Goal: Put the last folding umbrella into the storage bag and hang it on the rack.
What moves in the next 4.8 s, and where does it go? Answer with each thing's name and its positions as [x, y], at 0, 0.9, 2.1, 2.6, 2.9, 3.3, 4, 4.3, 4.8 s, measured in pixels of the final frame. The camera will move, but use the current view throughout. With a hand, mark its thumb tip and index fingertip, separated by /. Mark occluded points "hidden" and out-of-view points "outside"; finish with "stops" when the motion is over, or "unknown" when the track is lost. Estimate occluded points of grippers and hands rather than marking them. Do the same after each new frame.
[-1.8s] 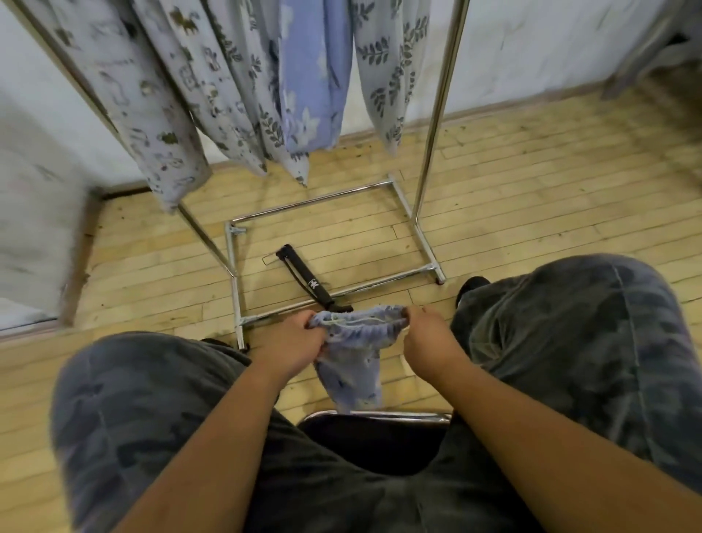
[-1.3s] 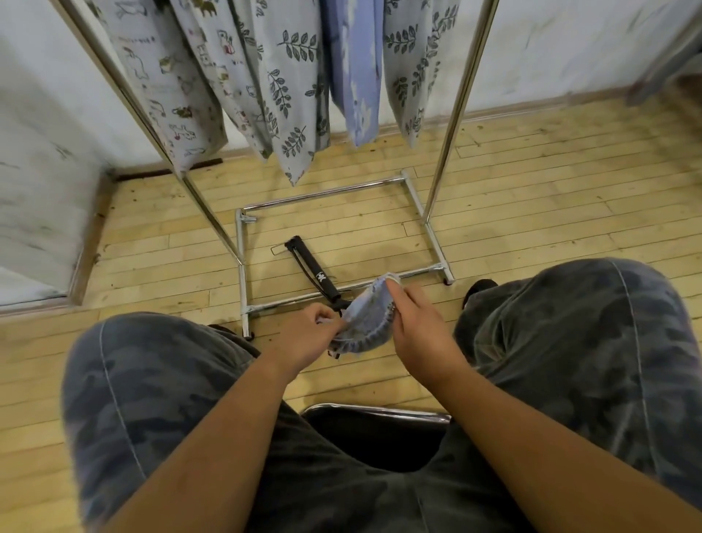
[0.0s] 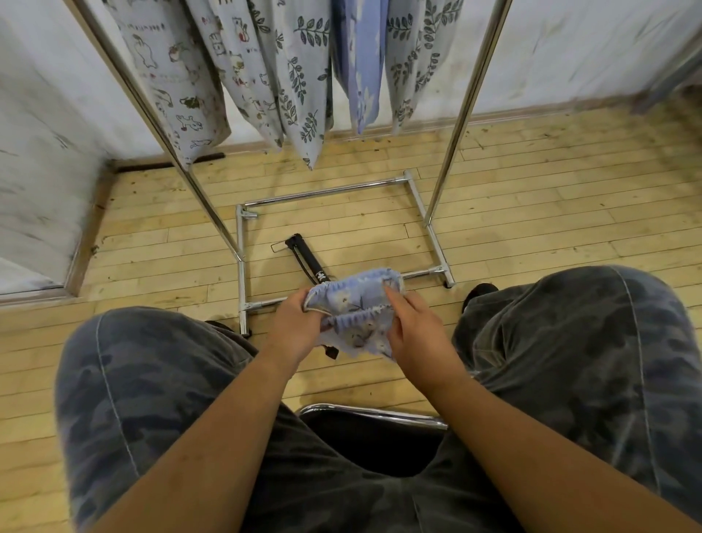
light blue floral drawstring bag: [355, 313] [350, 325] [333, 314] [325, 318] [320, 324] [322, 328] [357, 347] [338, 348] [319, 358]
black hand pump with T-handle: [313, 267] [313, 267] [313, 267] [313, 267] [313, 267] [314, 271] [411, 248] [452, 234] [473, 234]
left hand: [318, 311]/[331, 295] [313, 308]/[332, 295] [300, 305]/[308, 300] [296, 306]/[299, 304] [286, 313]/[292, 311] [288, 318]/[294, 315] [317, 312]/[328, 313] [296, 328]/[307, 328] [280, 332]/[288, 329]
right hand: [395, 318]/[388, 281] [382, 316]/[376, 309] [341, 318]/[337, 294] [349, 304]/[350, 297] [327, 282]/[338, 278] [325, 296]/[330, 292] [403, 301]/[420, 290] [419, 299]/[440, 286] [413, 295]/[414, 282]

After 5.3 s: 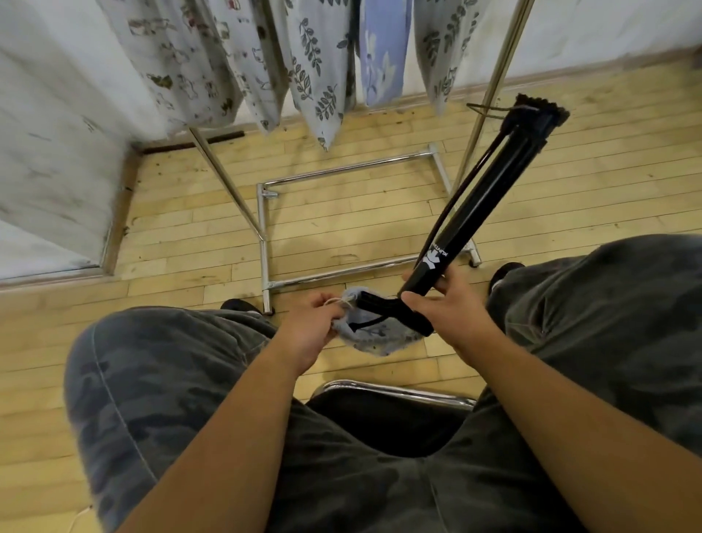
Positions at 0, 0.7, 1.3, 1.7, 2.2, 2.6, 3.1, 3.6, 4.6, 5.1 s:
light blue floral drawstring bag: [376, 333] [353, 315] [375, 318] [384, 343] [400, 313] [381, 311] [382, 318] [390, 327] [369, 302] [410, 343]
black hand pump with T-handle: [471, 217] [500, 263] [423, 269] [349, 269] [346, 284] [334, 283] [326, 275] [400, 294] [391, 345] [418, 327]
left hand: [342, 312]/[346, 307] [347, 290]/[352, 281] [366, 295]/[371, 293] [378, 300]/[370, 272] [369, 297]/[362, 273] [358, 282]/[338, 275] [350, 277]/[331, 267] [386, 307]/[388, 286] [356, 302]/[367, 285] [411, 293]/[417, 285]
right hand: [402, 294]/[417, 266] [390, 308]/[388, 306] [380, 318]/[383, 292] [391, 321]/[384, 283] [431, 305]/[426, 304] [395, 300]/[385, 303] [403, 328]/[389, 322] [401, 296]/[387, 287] [390, 293]/[375, 302] unknown

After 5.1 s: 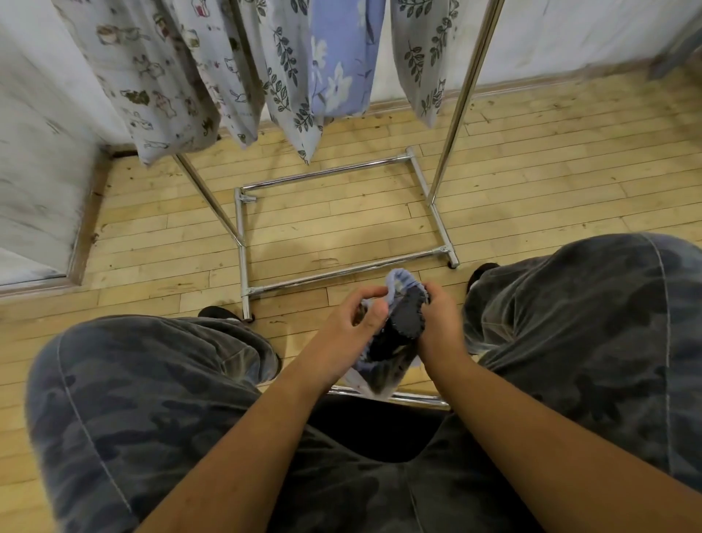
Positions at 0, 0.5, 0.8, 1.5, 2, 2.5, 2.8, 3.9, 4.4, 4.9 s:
light blue floral drawstring bag: [387, 346] [391, 304] [368, 313] [344, 303] [348, 337] [363, 353] [364, 329] [368, 314] [371, 317] [365, 327]
black hand pump with T-handle: [395, 330] [396, 328] [348, 299] [368, 303] [358, 314] [385, 316] [365, 306] [356, 321] [369, 330] [369, 316]
left hand: [386, 296]/[394, 288] [403, 328]/[393, 280] [344, 288]/[339, 272] [370, 304]/[345, 288] [357, 294]/[338, 287] [360, 324]/[367, 307] [349, 309]/[339, 298] [329, 302]/[334, 300] [362, 315]/[369, 283] [344, 304]/[352, 273]

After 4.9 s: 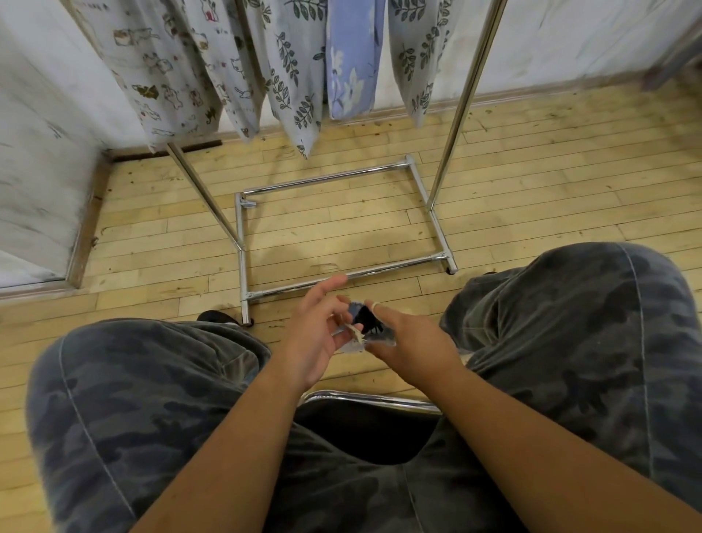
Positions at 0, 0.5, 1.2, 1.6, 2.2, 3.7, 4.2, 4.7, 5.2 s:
light blue floral drawstring bag: [365, 332] [362, 361] [408, 314] [358, 319] [375, 340] [416, 392] [409, 392] [387, 377] [380, 364]
black hand pump with T-handle: [369, 321] hidden hidden [336, 339] hidden [334, 330] [325, 334] [345, 322] [361, 313]
left hand: [344, 309]/[352, 278] [367, 313]/[389, 287] [370, 309]/[364, 280] [337, 300]/[350, 281] [369, 314]/[388, 298] [408, 309]/[439, 311] [414, 304]/[443, 294] [391, 298]/[412, 271] [347, 277]/[354, 254]
right hand: [365, 338]/[369, 294] [373, 332]/[372, 337] [355, 344]/[357, 298] [360, 321]/[362, 309] [355, 328]/[362, 318] unknown

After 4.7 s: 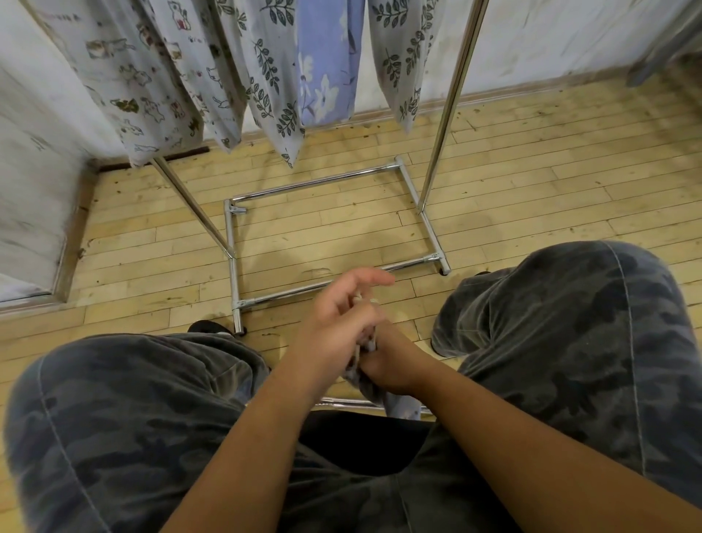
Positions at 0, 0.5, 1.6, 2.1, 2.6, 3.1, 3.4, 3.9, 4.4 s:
light blue floral drawstring bag: [378, 388] [371, 374] [380, 382] [370, 345] [414, 251] outside outside outside outside
black hand pump with T-handle: [333, 334] [350, 322] [361, 337] [368, 315] [382, 145] outside outside outside outside
left hand: [379, 308]/[399, 280] [335, 286]/[340, 263] [350, 297]/[365, 273] [373, 268]/[385, 243] [420, 30]/outside unknown
right hand: [356, 357]/[338, 343] [341, 343]/[336, 313] [337, 339]/[337, 334] [339, 306]/[330, 299] [380, 156]/[363, 132] outside outside outside outside

